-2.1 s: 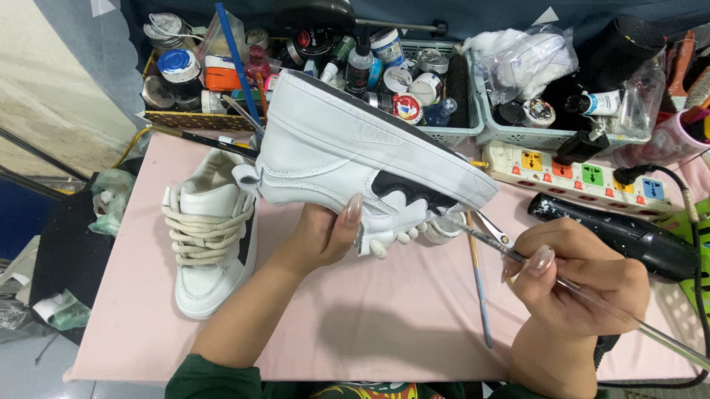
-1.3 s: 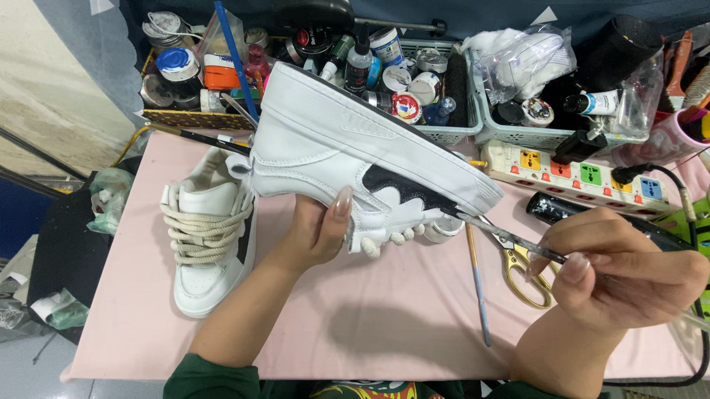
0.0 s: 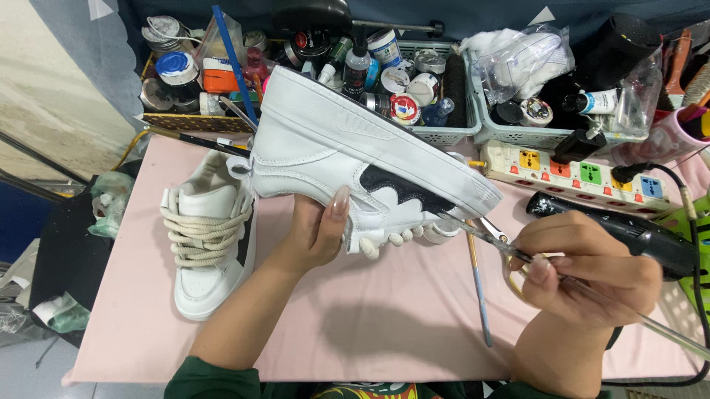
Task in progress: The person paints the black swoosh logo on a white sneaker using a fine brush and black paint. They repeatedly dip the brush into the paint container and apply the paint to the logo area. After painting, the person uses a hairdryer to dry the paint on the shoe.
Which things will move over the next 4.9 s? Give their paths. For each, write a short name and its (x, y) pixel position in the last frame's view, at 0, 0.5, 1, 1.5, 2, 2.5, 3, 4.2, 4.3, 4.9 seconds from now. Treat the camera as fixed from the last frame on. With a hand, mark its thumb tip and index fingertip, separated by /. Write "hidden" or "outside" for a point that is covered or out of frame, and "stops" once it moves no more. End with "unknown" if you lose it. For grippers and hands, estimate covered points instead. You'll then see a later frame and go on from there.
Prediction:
white sneaker with black logo: (357, 161) (360, 161) (367, 171) (331, 253) (347, 274) stops
clear-handled fine paintbrush: (575, 284) (569, 284) (617, 246) (643, 254) outside outside outside (556, 303) (568, 303) (601, 201)
black paint tube: hidden hidden (420, 178) (420, 178) (421, 169) (416, 181) (510, 206) (446, 229) (440, 228) (431, 207)
left hand: (341, 200)/(350, 191) (340, 202)/(347, 176) (338, 181)/(344, 159) (359, 201)/(340, 202) (417, 188)/(402, 183) (402, 195)/(391, 179) (441, 204)/(471, 159) (391, 230)/(419, 195) (386, 224)/(415, 194) (390, 210)/(407, 175)
right hand: (533, 251)/(574, 252) (525, 247)/(564, 247) (660, 253)/(678, 249) (709, 265)/(697, 254) outside outside outside (479, 273)/(503, 262) (487, 270)/(514, 270) (594, 175)/(588, 209)

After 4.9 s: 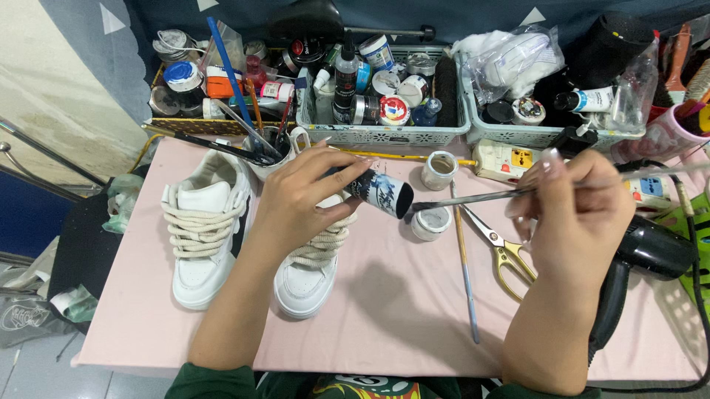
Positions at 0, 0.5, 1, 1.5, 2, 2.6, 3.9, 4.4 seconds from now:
white sneaker with black logo: (311, 255) (311, 255) (311, 255) (311, 255) (311, 250) (315, 239) (301, 234) (313, 233)
clear-handled fine paintbrush: (560, 186) (578, 175) (603, 191) (633, 182) (627, 186) (619, 187) (505, 261) (460, 274)
black paint tube: (379, 191) (384, 189) (383, 190) (402, 170) (390, 186) (390, 186) hidden hidden
left hand: (359, 200)/(370, 164) (363, 203)/(370, 161) (384, 216)/(379, 167) (400, 197)/(384, 181) (365, 195)/(334, 200) (293, 177)/(303, 188) (348, 288)/(347, 269) (347, 303)/(352, 273)
right hand: (552, 160)/(549, 194) (599, 149)/(578, 183) (639, 172)/(620, 198) (689, 171)/(677, 192) (690, 174)/(670, 195) (698, 172)/(659, 204) (503, 249)/(504, 258) (438, 260)/(451, 265)

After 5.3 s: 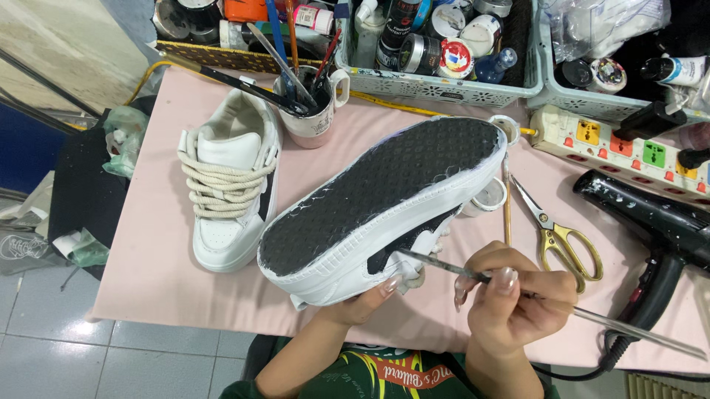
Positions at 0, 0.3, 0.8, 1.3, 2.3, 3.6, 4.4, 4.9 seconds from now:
white sneaker with black logo: (377, 213) (377, 214) (372, 210) (372, 212) (371, 209) (367, 211) (364, 209) (324, 195)
clear-handled fine paintbrush: (544, 301) (523, 306) (467, 326) (456, 328) (550, 313) (556, 313) (512, 323) (643, 293)
left hand: (391, 282)/(392, 252) (393, 282)/(398, 252) (385, 278)/(388, 259) (383, 283)/(386, 257) (380, 277)/(387, 251) (368, 283)/(380, 248) (370, 277)/(379, 242) (325, 237)/(306, 204)
right hand: (509, 270)/(525, 273) (522, 287)/(518, 296) (463, 320)/(474, 319) (438, 319)/(460, 319) (502, 274)/(514, 272) (536, 276)/(540, 282) (496, 289)/(500, 296) (597, 239)/(619, 245)

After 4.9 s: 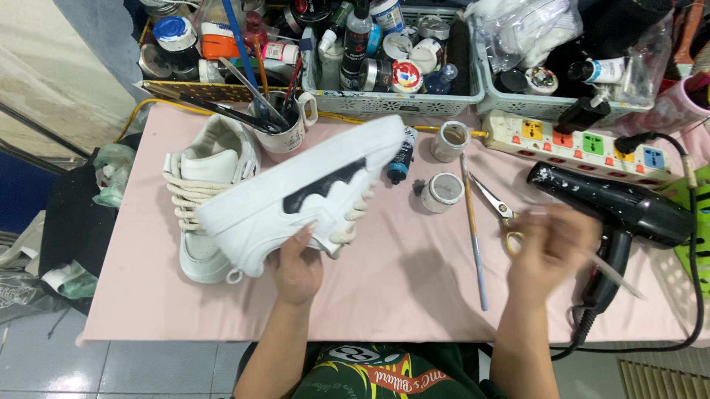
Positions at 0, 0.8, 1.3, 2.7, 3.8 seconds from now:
white sneaker with black logo: (302, 199) (291, 201) (359, 189) (386, 185) (384, 178)
clear-handled fine paintbrush: (566, 246) (397, 203) hidden hidden hidden
black hair dryer: (617, 206) (617, 206) (609, 203) (577, 228) (593, 233)
left hand: (304, 234)/(285, 206) (303, 237)/(303, 221) (338, 213)/(339, 195) (389, 125)/(403, 144) (378, 118)/(397, 130)
right hand: (534, 211)/(551, 214) (526, 219)/(534, 187) (587, 246)/(612, 250) (596, 234)/(648, 188) (610, 245)/(631, 211)

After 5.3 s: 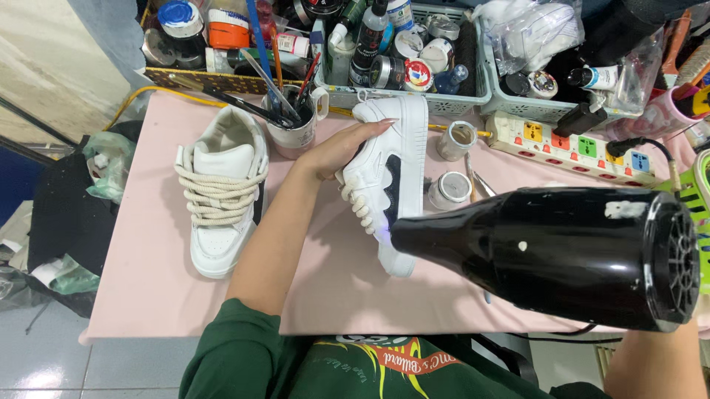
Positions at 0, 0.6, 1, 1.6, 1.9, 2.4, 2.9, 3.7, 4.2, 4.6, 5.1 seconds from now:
white sneaker with black logo: (388, 181) (389, 183) (389, 180) (386, 184) (377, 188) (373, 194) (377, 197) (383, 196) (378, 199) (379, 197) (349, 198)
black hair dryer: (566, 253) (579, 227) (557, 242) (583, 247) (583, 233) (558, 217) (577, 206) (568, 205) (568, 207) (540, 229) (637, 151)
left hand: (385, 123)/(402, 133) (386, 124)/(403, 132) (386, 125)/(403, 130) (386, 128)/(401, 129) (375, 130)/(390, 133) (372, 135)/(385, 138) (378, 137)/(391, 140) (389, 135)/(399, 146) (386, 139)/(398, 146) (386, 137)/(399, 148) (339, 140)/(354, 144)
right hand: (606, 240)/(641, 207) (601, 223)/(638, 186) (600, 232)/(638, 195) (607, 244)/(647, 205) (596, 224)/(629, 182) (569, 234)/(587, 188) (564, 231)/(581, 193) (556, 238)/(582, 200) (553, 221)/(572, 184) (549, 241)/(565, 207) (601, 211)/(636, 200)

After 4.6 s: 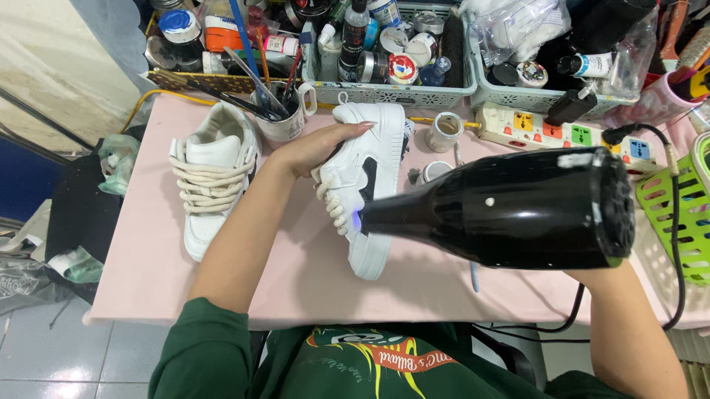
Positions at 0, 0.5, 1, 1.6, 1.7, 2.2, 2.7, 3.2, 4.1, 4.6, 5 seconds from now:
white sneaker with black logo: (362, 186) (333, 187) (334, 191) (348, 194) (350, 194) (337, 189) (332, 190) (338, 209) (324, 182) (299, 161) (308, 170)
clear-handled fine paintbrush: hidden (395, 180) (395, 180) (397, 154) (398, 154) (396, 153) (430, 171) (539, 173) (450, 208) (379, 162) hidden
black paint tube: (407, 135) (407, 135) (407, 135) (407, 135) (407, 135) (407, 135) (407, 135) (407, 135) (388, 134) (380, 133) (391, 126)
black hair dryer: (516, 211) (615, 129) (584, 176) (573, 172) stops
left hand: (365, 127)/(382, 138) (320, 131)/(337, 136) (320, 138)/(332, 140) (331, 134)/(345, 145) (330, 133)/(344, 145) (326, 148)/(335, 138) (309, 178)/(315, 159) (306, 229)/(316, 217) (349, 236)/(348, 220) (350, 202)/(346, 189) (350, 205)/(347, 192)
right hand: (531, 224)/(543, 188) (585, 193)/(621, 180) (580, 211)/(614, 210) (403, 182)/(399, 178) (396, 181)/(391, 178) (402, 189)/(389, 183) (428, 193)/(423, 177) (549, 170)/(550, 177) (420, 215)/(438, 228) (388, 161)/(402, 146) (399, 152)/(406, 129)

